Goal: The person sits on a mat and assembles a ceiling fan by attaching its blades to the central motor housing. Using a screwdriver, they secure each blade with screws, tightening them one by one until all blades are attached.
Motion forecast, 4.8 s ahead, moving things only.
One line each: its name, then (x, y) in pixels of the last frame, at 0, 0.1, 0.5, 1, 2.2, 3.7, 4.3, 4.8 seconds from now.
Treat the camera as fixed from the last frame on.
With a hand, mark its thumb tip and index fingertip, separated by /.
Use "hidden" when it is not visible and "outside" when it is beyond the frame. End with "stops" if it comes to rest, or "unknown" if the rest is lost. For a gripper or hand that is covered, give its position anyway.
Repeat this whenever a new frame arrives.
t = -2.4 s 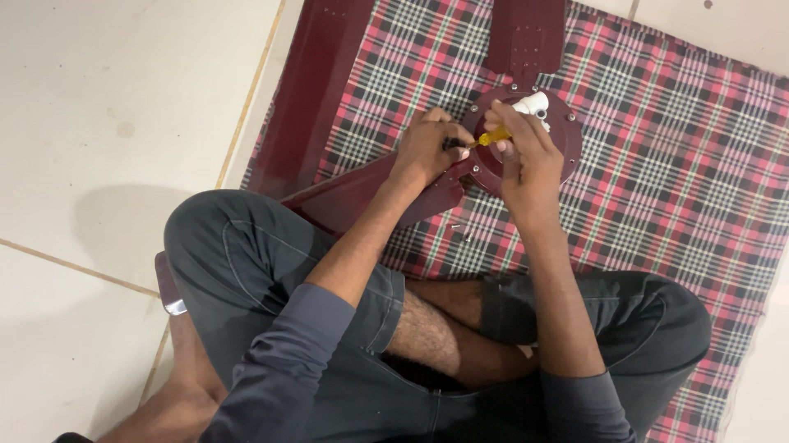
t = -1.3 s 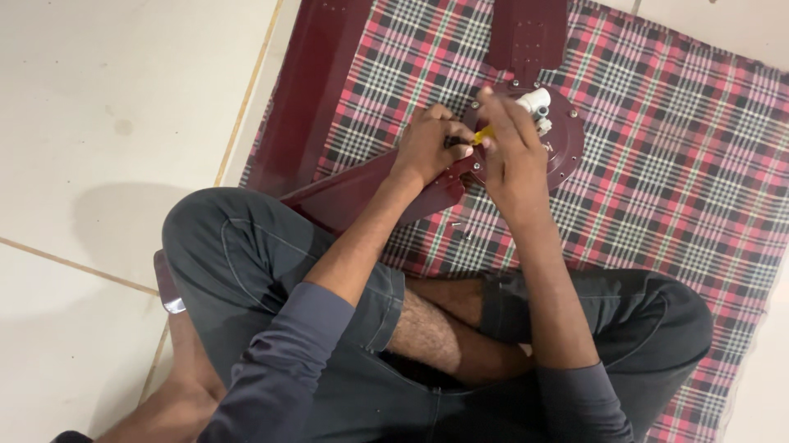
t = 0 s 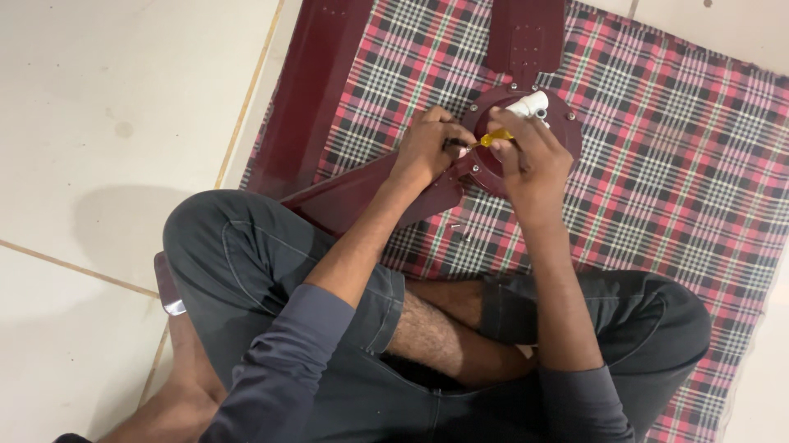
yellow screwdriver: (492, 138) (487, 141) (492, 134) (490, 136) (476, 117) (477, 120) (467, 130) (465, 138)
left hand: (460, 152)/(472, 140) (460, 153)/(471, 141) (471, 151)/(477, 133) (475, 142)/(476, 135) (468, 133)/(483, 118) (477, 138)/(485, 127) (477, 144)/(488, 137) (481, 145)/(483, 135)
right hand: (495, 137)/(498, 113) (490, 138)/(493, 115) (501, 132)/(503, 108) (503, 134)/(495, 110) (469, 117)/(480, 107) (476, 123)/(484, 110) (466, 125)/(484, 114) (467, 129)/(488, 115)

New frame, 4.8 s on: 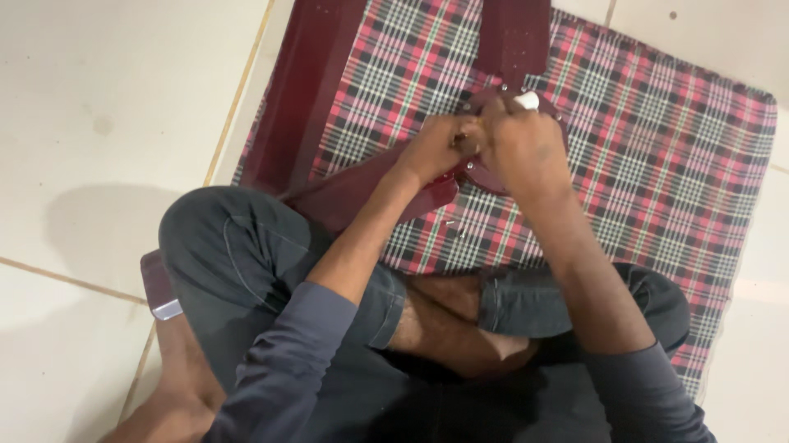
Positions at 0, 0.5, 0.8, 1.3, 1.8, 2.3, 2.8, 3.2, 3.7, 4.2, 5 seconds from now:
yellow screwdriver: (466, 135) (467, 135) (480, 123) (478, 123) (468, 133) (483, 120) (485, 132) (483, 128) (479, 139) (477, 139) (471, 125)
right hand: (468, 126)/(488, 114) (464, 117)/(490, 112) (468, 131)/(484, 118) (461, 128)/(484, 103) (471, 118)/(494, 115) (483, 120)/(470, 104) (477, 131)/(486, 114) (467, 130)/(472, 113) (484, 134)/(471, 117) (483, 127)/(473, 131) (477, 124)/(462, 112)

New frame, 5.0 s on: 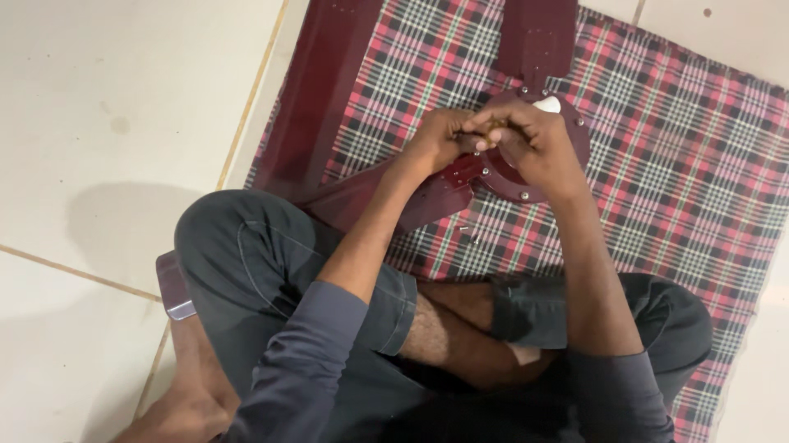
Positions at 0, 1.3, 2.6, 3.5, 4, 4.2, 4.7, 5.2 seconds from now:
yellow screwdriver: (491, 133) (499, 151) hidden (569, 226) (569, 211) (554, 217) (550, 230) (556, 238)
maroon fan motor with two blades: (533, 146) (538, 145) (546, 144) (536, 136) (513, 118) (501, 108) (494, 124) (501, 118)
single maroon fan blade: (318, 98) (318, 98) (318, 98) (318, 98) (318, 98) (318, 98) (318, 85) (320, 82)
left hand: (487, 144)/(489, 133) (498, 163)/(511, 126) (444, 218)/(463, 129) (414, 117)/(481, 69) (433, 45)/outside (398, 17)/outside (360, 95)/(292, 32) (367, 90)/(302, 45)
right hand: (497, 132)/(482, 120) (510, 155)/(500, 137) (575, 170)/(568, 176) (581, 164)/(568, 169) (629, 175)/(619, 177) (608, 187)/(599, 192) (604, 198)/(596, 201) (613, 202)/(602, 201)

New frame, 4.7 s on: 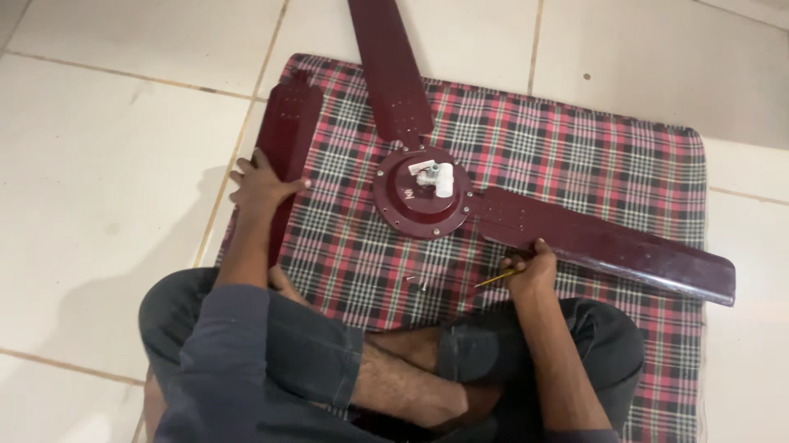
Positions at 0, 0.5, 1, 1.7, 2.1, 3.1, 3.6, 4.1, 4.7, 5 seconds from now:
yellow screwdriver: (499, 277) (504, 283) (497, 312) (494, 315) (487, 324) (468, 333) (464, 338) (467, 336) stops
maroon fan motor with two blades: (423, 192) (424, 185) (419, 185) (425, 186) (446, 174) stops
single maroon fan blade: (271, 185) (269, 182) (269, 180) (275, 177) (275, 177) (275, 174) (279, 181) (279, 184) (277, 190) (278, 210)
left hand: (306, 187)/(249, 150) (310, 182)/(256, 158) (307, 181)/(253, 156) (387, 199)/(389, 187) (390, 172)/(379, 149) (313, 184)/(274, 145) (324, 205)/(321, 149) (332, 201)/(328, 140) (332, 205)/(327, 142) (330, 213)/(315, 148)
right hand: (540, 239)/(532, 243) (545, 242)/(534, 242) (533, 264)/(522, 257) (532, 270)/(524, 264) (533, 278)/(519, 268) (471, 280)/(456, 280) stops

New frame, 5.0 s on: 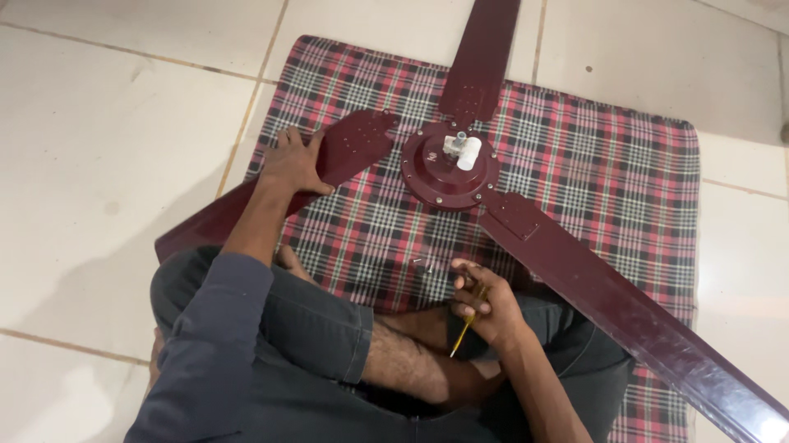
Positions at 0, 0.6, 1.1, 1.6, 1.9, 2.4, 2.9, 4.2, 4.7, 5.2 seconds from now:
yellow screwdriver: (469, 321) (465, 322) (465, 326) (468, 324) (466, 323) (466, 323) (469, 326) (489, 301) (449, 220) (447, 265)
single maroon fan blade: (279, 191) (286, 203) (284, 203) (284, 200) (280, 198) (265, 229) (268, 240) (271, 239) (266, 243) (264, 243)
left hand: (330, 197)/(317, 132) (334, 211)/(324, 145) (337, 211)/(319, 141) (335, 206)/(313, 140) (332, 204)/(320, 134) (327, 247)/(333, 173) (333, 259)/(346, 181) (347, 255)/(355, 180) stops
right hand: (472, 267)/(457, 265) (472, 267)/(456, 266) (472, 269)/(457, 267) (474, 267)/(458, 266) (472, 266)/(458, 264) (472, 267)/(456, 265) (473, 264)/(460, 260) (435, 267)/(432, 264) (435, 208)/(431, 204) (441, 216)/(438, 212)

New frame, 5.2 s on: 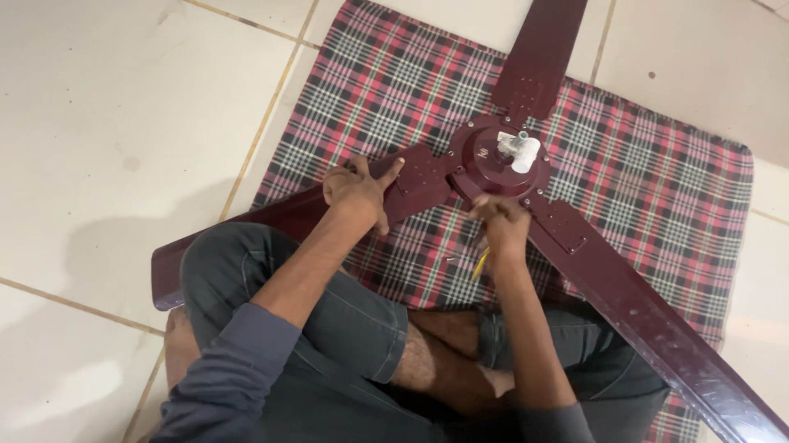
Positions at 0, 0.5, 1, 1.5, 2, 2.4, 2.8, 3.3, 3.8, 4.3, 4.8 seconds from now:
yellow screwdriver: (482, 260) (473, 261) (488, 266) (489, 274) (494, 260) (515, 236) (535, 213) (538, 205) (537, 202) (540, 207) (541, 196)
small silver screw: hidden hidden hidden hidden (487, 220) (472, 183) (464, 185) (461, 189) (463, 188) (466, 187) hidden
right hand: (482, 208)/(478, 204) (509, 200)/(484, 222) (515, 207)/(500, 225) (511, 209)/(496, 230) (504, 230)/(488, 223) (474, 181)/(474, 171) (465, 182)/(464, 174) (464, 186)/(462, 180) (467, 185)/(468, 183) (470, 185)/(465, 177) (471, 187)/(467, 186)

